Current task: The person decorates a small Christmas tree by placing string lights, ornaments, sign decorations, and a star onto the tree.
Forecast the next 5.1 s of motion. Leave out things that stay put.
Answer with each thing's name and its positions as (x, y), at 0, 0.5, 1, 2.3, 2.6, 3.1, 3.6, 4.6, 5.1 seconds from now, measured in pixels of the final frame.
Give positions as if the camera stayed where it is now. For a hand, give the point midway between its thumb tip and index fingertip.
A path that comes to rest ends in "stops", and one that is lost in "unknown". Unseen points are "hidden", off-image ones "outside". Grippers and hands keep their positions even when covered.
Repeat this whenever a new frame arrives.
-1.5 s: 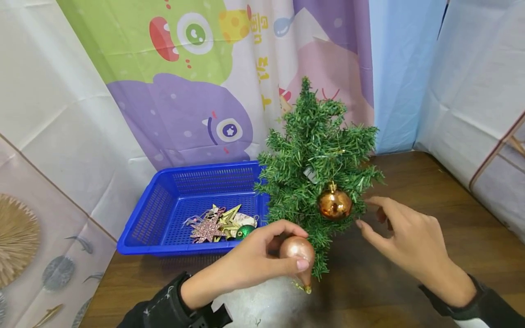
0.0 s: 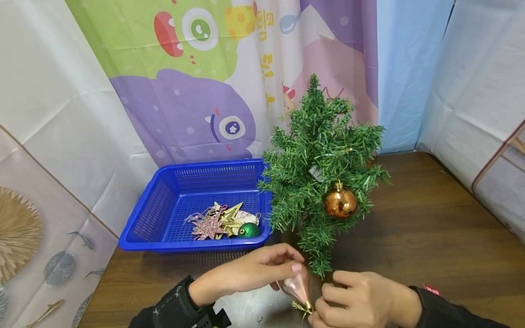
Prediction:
pink teardrop ornament: (296, 286) hidden hidden (306, 290) (301, 269) (300, 251) (292, 226) (299, 218) (298, 225)
left hand: (298, 261) (302, 280) (315, 290) (304, 269) (298, 249) (292, 223) (287, 196) (292, 191) (291, 197)
right hand: (310, 312) (313, 315) (309, 295) (308, 269) (306, 248) (303, 217) (304, 189) (311, 184) (312, 193)

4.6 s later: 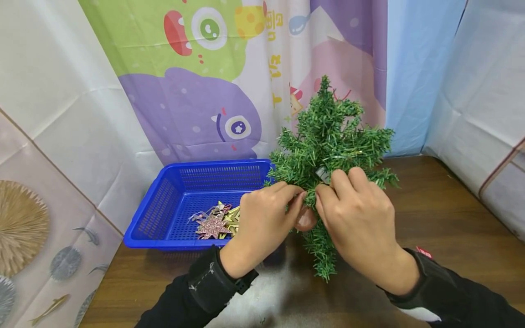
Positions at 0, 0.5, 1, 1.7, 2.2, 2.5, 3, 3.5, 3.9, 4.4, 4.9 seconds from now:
pink teardrop ornament: (305, 220) (304, 227) (305, 228) (338, 233) stops
left hand: (299, 192) (298, 199) (294, 206) (288, 253) (300, 259) (301, 252) (302, 246) (305, 254) (306, 260) (308, 266) (258, 234)
right hand: (319, 185) (320, 194) (318, 195) (347, 263) (332, 249) (332, 250) (337, 255) (332, 244) (336, 235) (336, 239) (337, 255)

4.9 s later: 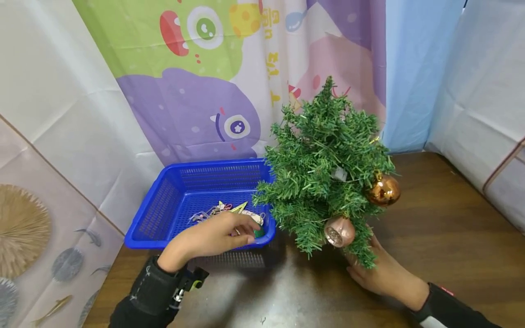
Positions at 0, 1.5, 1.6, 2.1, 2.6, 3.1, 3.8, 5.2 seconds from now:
green glitter ball ornament: (258, 233) (258, 233) (258, 233) (258, 233) (258, 233) (253, 232) (243, 227) (305, 311)
left hand: (258, 235) (245, 222) (245, 222) (244, 225) (243, 224) (236, 217) (235, 212) (298, 283)
right hand: (338, 254) (339, 256) (340, 256) (341, 256) (343, 258) (340, 256) (333, 264) (301, 284)

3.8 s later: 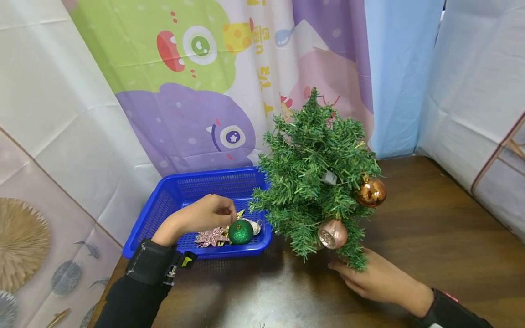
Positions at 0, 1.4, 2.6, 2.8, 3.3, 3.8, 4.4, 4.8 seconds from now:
green glitter ball ornament: (240, 232) (299, 310) (303, 219) (304, 213) (299, 207) (305, 209) stops
left hand: (232, 219) (293, 283) (295, 185) (295, 175) (301, 163) (304, 167) (300, 174) (292, 188)
right hand: (329, 266) (295, 283) (315, 187) (317, 180) (321, 171) (325, 173) (324, 178) (332, 191)

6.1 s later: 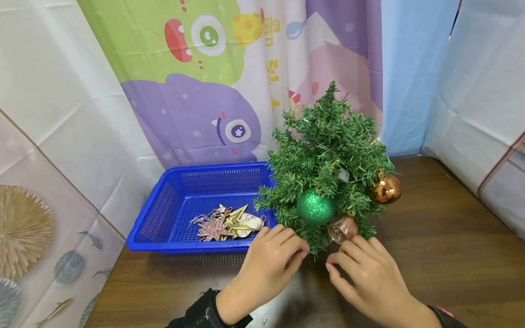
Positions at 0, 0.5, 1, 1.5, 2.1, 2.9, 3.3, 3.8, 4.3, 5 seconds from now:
left hand: (302, 246) (298, 267) (308, 257) (307, 249) (306, 248) (307, 251) (306, 251) (307, 251) (299, 245) unknown
right hand: (322, 260) (314, 268) (315, 253) (315, 255) (320, 259) (322, 259) (317, 251) (319, 254) (310, 259) (317, 252)

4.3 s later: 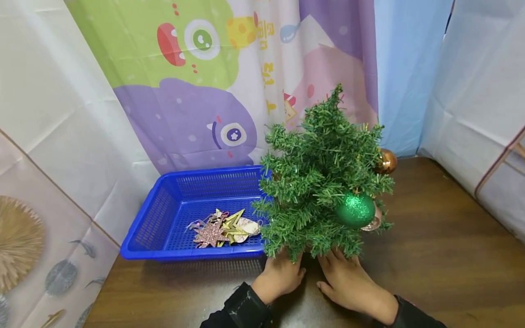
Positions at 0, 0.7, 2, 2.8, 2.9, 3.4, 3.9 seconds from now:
right hand: (311, 264) (318, 257) (330, 266) (335, 266) (335, 267) (329, 251) (335, 258)

